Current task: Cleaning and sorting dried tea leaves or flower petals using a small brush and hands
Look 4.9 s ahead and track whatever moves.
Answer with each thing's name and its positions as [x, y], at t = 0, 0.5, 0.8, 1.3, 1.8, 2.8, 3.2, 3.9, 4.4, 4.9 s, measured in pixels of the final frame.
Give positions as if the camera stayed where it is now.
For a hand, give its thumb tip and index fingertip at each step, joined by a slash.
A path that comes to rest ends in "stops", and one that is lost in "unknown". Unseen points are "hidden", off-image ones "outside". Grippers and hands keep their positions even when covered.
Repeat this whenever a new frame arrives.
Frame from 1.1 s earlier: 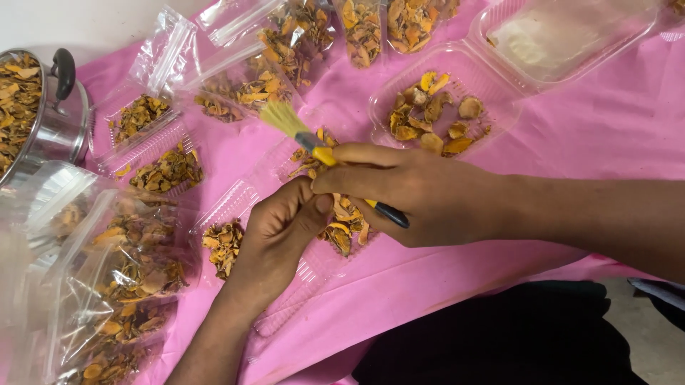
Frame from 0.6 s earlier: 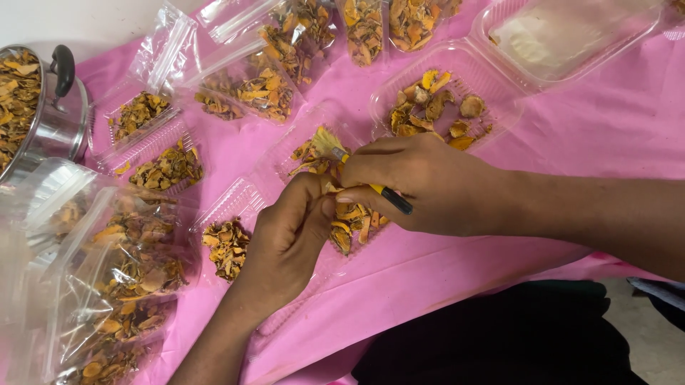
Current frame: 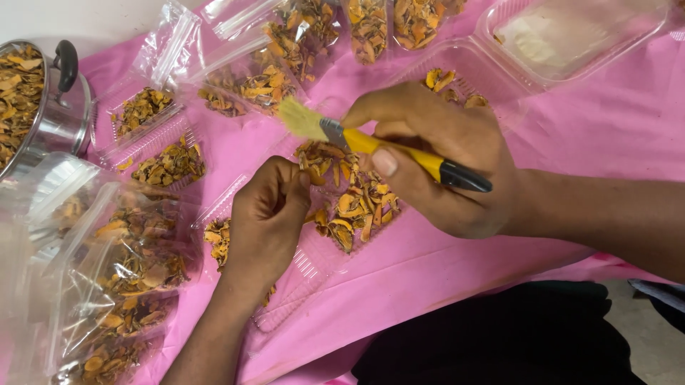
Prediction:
small yellow brush with black handle tip: [380, 147] [384, 147] [398, 187] [400, 178] [346, 168] [355, 173] [356, 170] [357, 170] [354, 169] [365, 158]
dried orange slice: [304, 169] [308, 175] [307, 173] [314, 173] [324, 180] hidden hidden hidden hidden hidden
left hand: [306, 177]/[300, 203] [300, 176]/[286, 206] [299, 174]/[291, 204] [306, 177]/[293, 207] [325, 191]/[321, 218] [340, 197]/[339, 184] [354, 209]/[347, 206] [344, 204]/[336, 222] [351, 205]/[346, 192] [337, 191]/[329, 211]
right hand: [372, 156]/[347, 138] [383, 152]/[356, 150] [385, 178]/[372, 195] [390, 159]/[370, 181] [343, 209]/[334, 186] [396, 196]/[362, 206] [407, 199]/[355, 206] [374, 197]/[348, 194] [400, 188]/[364, 200] [361, 172]/[341, 159]

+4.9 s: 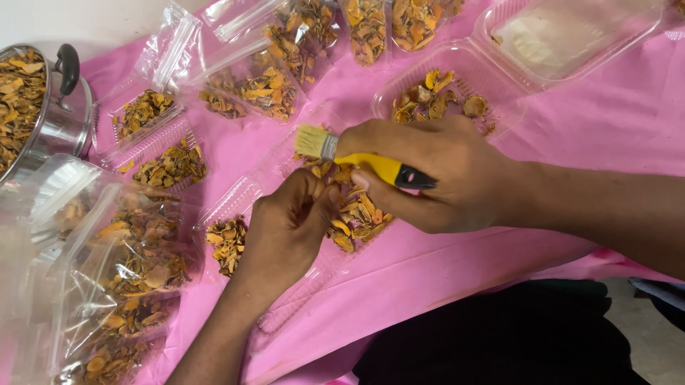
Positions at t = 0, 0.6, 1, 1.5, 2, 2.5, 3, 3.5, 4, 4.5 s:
small yellow brush with black handle tip: [364, 158] [350, 164] [355, 159] [379, 157] [381, 153] [379, 162] [373, 169] [393, 134] [389, 162] [391, 169]
thin dried orange piece: hidden hidden [345, 204] [321, 180] [319, 176] [319, 178] [329, 185] [313, 171] hidden hidden
left hand: [336, 191]/[329, 211] [350, 214]/[333, 234] [354, 216]/[348, 228] [334, 196]/[311, 230] [325, 191]/[303, 226] [324, 190]/[302, 224] [337, 198]/[321, 225] [314, 182]/[299, 219] [305, 185]/[309, 207] [305, 192]/[324, 196]
right hand: [360, 172]/[340, 159] [352, 200]/[345, 200] [351, 196]/[353, 195] [382, 164]/[357, 136] [384, 158]/[365, 151] [382, 164]/[365, 165] [375, 177]/[363, 182] [397, 136]/[374, 134] [392, 161]/[368, 160] [394, 167]/[368, 168]

